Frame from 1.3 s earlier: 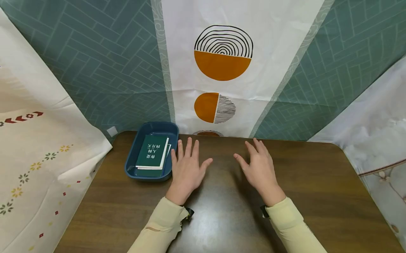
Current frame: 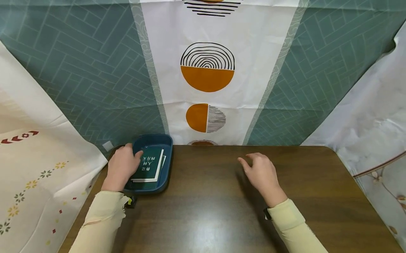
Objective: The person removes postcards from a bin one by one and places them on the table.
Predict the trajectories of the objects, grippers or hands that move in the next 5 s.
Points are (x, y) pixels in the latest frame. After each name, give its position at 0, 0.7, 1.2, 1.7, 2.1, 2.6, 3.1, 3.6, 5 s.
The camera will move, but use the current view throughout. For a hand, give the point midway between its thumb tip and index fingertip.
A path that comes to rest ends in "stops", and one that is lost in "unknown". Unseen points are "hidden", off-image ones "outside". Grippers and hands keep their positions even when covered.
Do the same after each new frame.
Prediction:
dark blue plastic bin: (149, 164) (151, 163) (173, 164) (185, 165) stops
green postcard with white Chinese text: (147, 164) (150, 164) (171, 165) (180, 166) (179, 165) (180, 165) (182, 165) (182, 165) (186, 152)
left hand: (133, 150) (129, 165) (152, 165) (162, 163) (160, 163) (160, 161) (161, 160) stops
right hand: (241, 159) (242, 157) (240, 157) (226, 157) (195, 155) (185, 167) (184, 168) (184, 168) (192, 154)

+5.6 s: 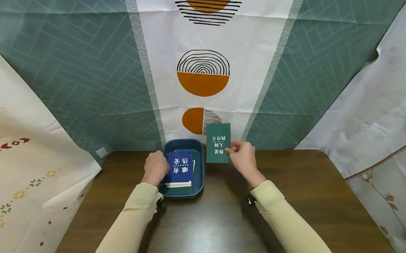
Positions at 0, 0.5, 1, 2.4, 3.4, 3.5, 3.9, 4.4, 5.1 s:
green postcard with white Chinese text: (218, 143) (229, 153) (224, 165) (224, 170) stops
right hand: (226, 147) (236, 156) (230, 168) (233, 174) (188, 160) (184, 162) (181, 167) (177, 172) (178, 172)

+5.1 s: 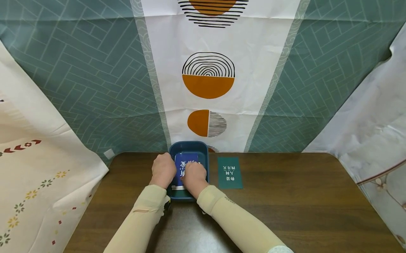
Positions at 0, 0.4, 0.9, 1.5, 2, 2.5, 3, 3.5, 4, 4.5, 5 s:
blue postcard reading 唯有热爱: (187, 169) (185, 170) (185, 166) (185, 163) (185, 158) (195, 154) (217, 148) (236, 155) (238, 167) (236, 170) (235, 172)
right hand: (183, 174) (184, 172) (190, 166) (190, 166) (191, 163) (201, 158) (223, 156) (241, 162) (246, 173) (243, 176) (242, 178)

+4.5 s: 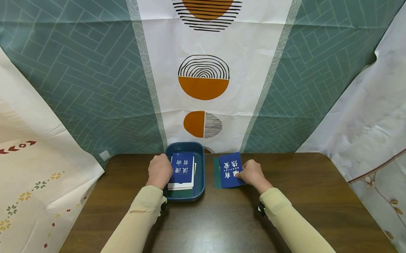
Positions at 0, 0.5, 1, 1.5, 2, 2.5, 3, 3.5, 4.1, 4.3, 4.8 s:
right hand: (238, 175) (237, 178) (238, 174) (238, 174) (237, 173) (229, 169) (197, 162) (185, 169) (182, 172) stops

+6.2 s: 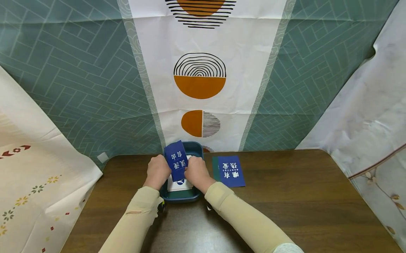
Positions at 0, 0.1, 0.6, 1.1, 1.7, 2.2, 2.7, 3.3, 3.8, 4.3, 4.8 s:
blue postcard reading 浪漫自由: (178, 161) (179, 161) (185, 155) (205, 145) (227, 144) (237, 158) (236, 167) (236, 169) stops
right hand: (184, 168) (185, 168) (191, 159) (211, 150) (233, 150) (244, 163) (244, 172) (246, 178) stops

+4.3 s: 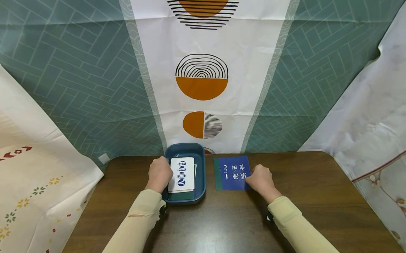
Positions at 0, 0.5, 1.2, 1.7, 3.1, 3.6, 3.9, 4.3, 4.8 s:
right hand: (250, 181) (250, 181) (243, 170) (205, 157) (182, 178) (181, 180) (182, 180) (182, 180) (185, 177)

